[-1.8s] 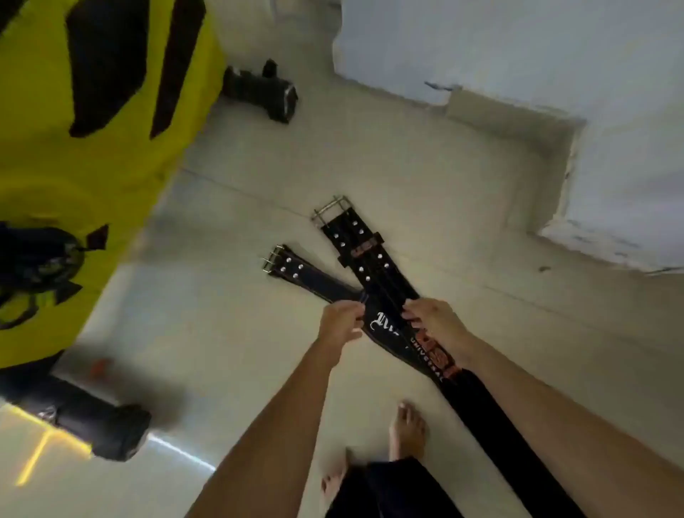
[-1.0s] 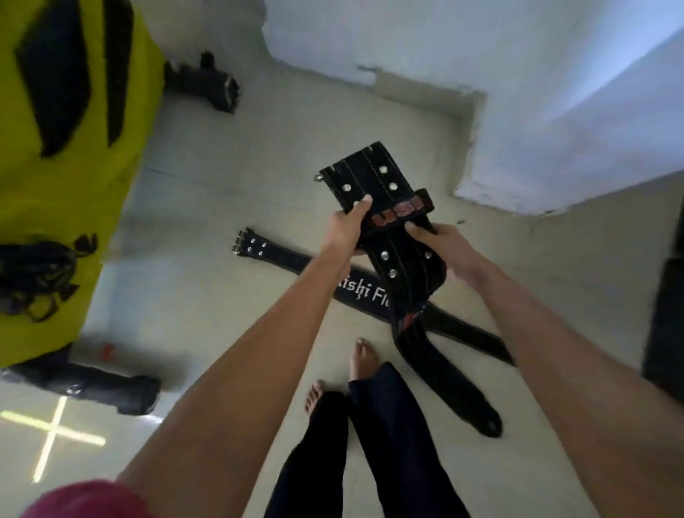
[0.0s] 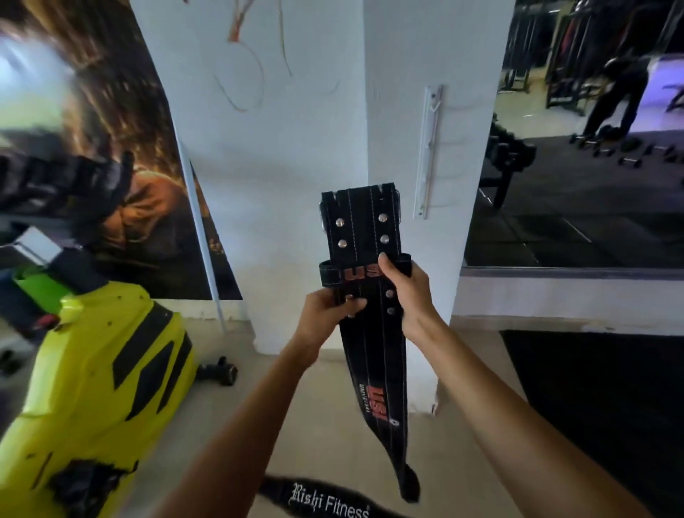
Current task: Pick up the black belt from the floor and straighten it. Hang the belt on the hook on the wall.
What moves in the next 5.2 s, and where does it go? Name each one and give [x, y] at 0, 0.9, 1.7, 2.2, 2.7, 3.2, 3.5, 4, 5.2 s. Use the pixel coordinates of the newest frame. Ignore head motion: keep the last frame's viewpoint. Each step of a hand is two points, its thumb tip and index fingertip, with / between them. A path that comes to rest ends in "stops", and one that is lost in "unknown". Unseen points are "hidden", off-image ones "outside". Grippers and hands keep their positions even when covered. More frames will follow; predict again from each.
black belt with red USI logo: [376, 390] [346, 377] [368, 381] [361, 396] [377, 375] [391, 388] [374, 374] [360, 365] [374, 392]
left hand: [362, 296]/[363, 293] [366, 233]/[369, 230] [354, 190]/[358, 196] [367, 265]/[374, 266] [362, 256]/[366, 271] [368, 236]/[370, 233] [368, 217]/[367, 208] [348, 215]/[350, 201] [331, 181]/[354, 188]
right hand: [375, 254]/[376, 260] [383, 243]/[385, 236] [381, 223]/[377, 218] [399, 238]/[394, 239] [395, 246]/[390, 245] [401, 283]/[402, 277] [387, 316]/[397, 324] [400, 274]/[387, 279] [382, 250]/[368, 244]

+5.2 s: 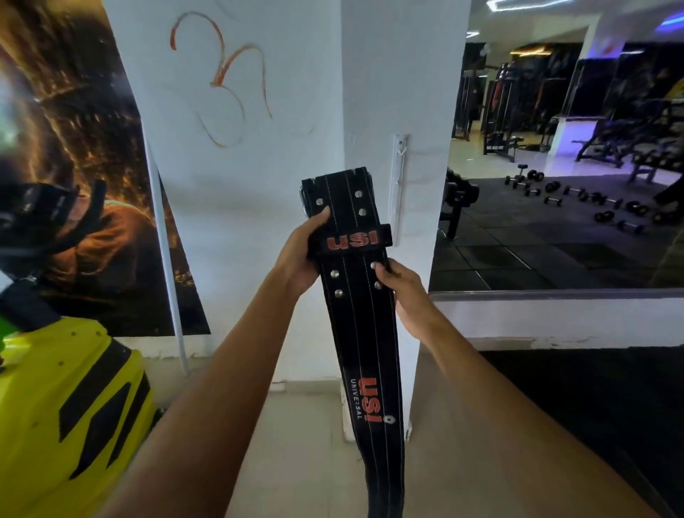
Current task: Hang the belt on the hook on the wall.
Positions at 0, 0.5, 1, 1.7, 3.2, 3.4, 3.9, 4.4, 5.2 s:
black belt with red USI logo: [371, 393] [365, 407] [359, 398] [380, 396] [402, 100] [403, 85] [406, 81] [398, 80] [402, 163]
left hand: [329, 210]/[347, 216] [353, 206]/[369, 212] [343, 191]/[355, 208] [338, 186]/[355, 213] outside outside outside outside [398, 86]/[403, 87]
right hand: [372, 268]/[359, 263] [395, 185]/[366, 213] [396, 187]/[371, 195] [404, 182]/[380, 212] outside outside outside outside [412, 83]/[414, 74]

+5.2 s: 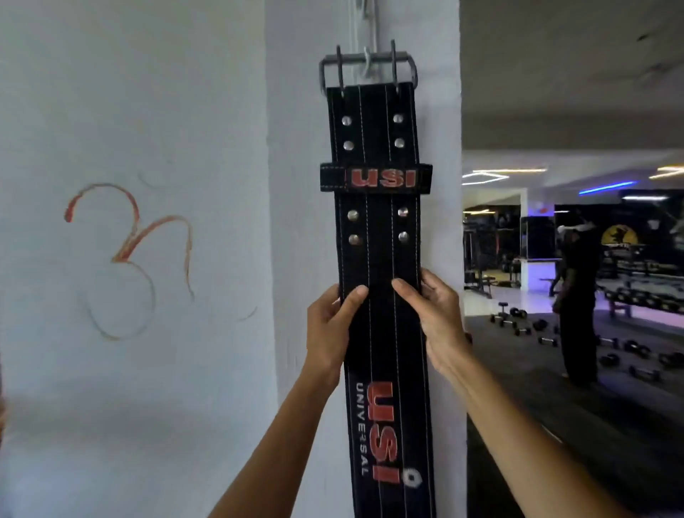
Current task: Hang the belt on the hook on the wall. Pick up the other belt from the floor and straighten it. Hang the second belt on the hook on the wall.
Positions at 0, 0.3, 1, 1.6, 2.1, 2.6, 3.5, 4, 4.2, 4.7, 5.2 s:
black belt with red USI logo: [386, 422] [378, 443] [381, 485] stops
left hand: [365, 288]/[374, 287] [363, 445]/[375, 449] outside unknown
right hand: [389, 283]/[391, 267] [403, 423]/[400, 413] outside unknown

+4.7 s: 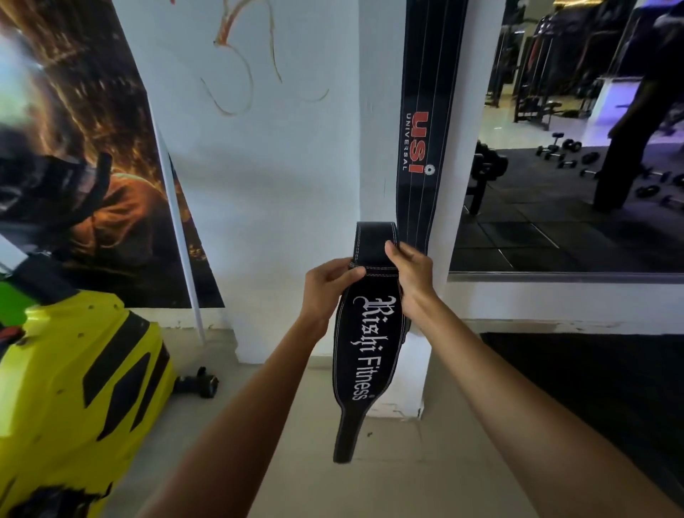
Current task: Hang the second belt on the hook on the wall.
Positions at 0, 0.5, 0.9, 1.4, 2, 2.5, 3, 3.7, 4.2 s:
black Rishi Fitness belt: [369, 347] [375, 341] [382, 347] [383, 327] [388, 330] [384, 329] [376, 348] [379, 385] [380, 385]
left hand: [363, 274]/[366, 266] [366, 309]/[367, 300] [361, 252]/[365, 245] [372, 241]/[376, 232] [376, 322]/[378, 314] [385, 225]/[383, 231] [383, 261]/[387, 256] [376, 218]/[376, 210] [373, 187]/[395, 200]
right hand: [380, 243]/[375, 253] [377, 217]/[375, 228] [390, 268]/[389, 266] [400, 256]/[397, 255] [399, 256]/[399, 257] [395, 288]/[398, 276] [417, 197]/[391, 219] [390, 211]/[378, 218] [410, 178]/[388, 198]

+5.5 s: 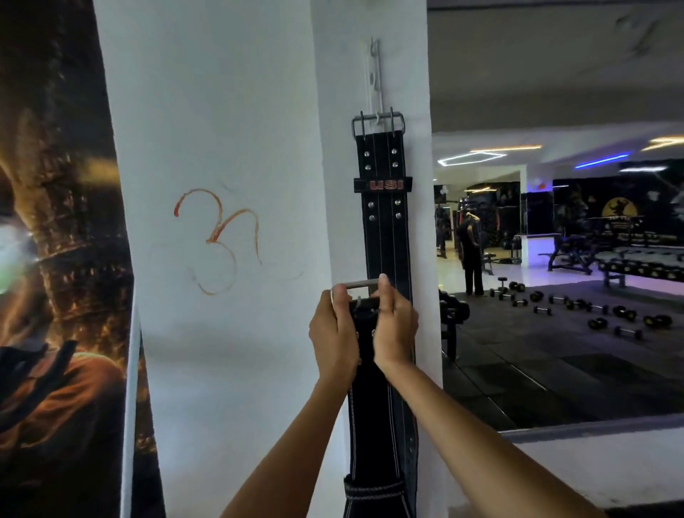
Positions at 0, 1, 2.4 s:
black Rishi Fitness belt: [376, 481] [379, 178] [388, 215]
left hand: [336, 284]/[358, 298] [357, 77]/[356, 84] [367, 115]/[374, 104]
right hand: [383, 276]/[366, 302] [388, 68]/[392, 81] [379, 111]/[387, 93]

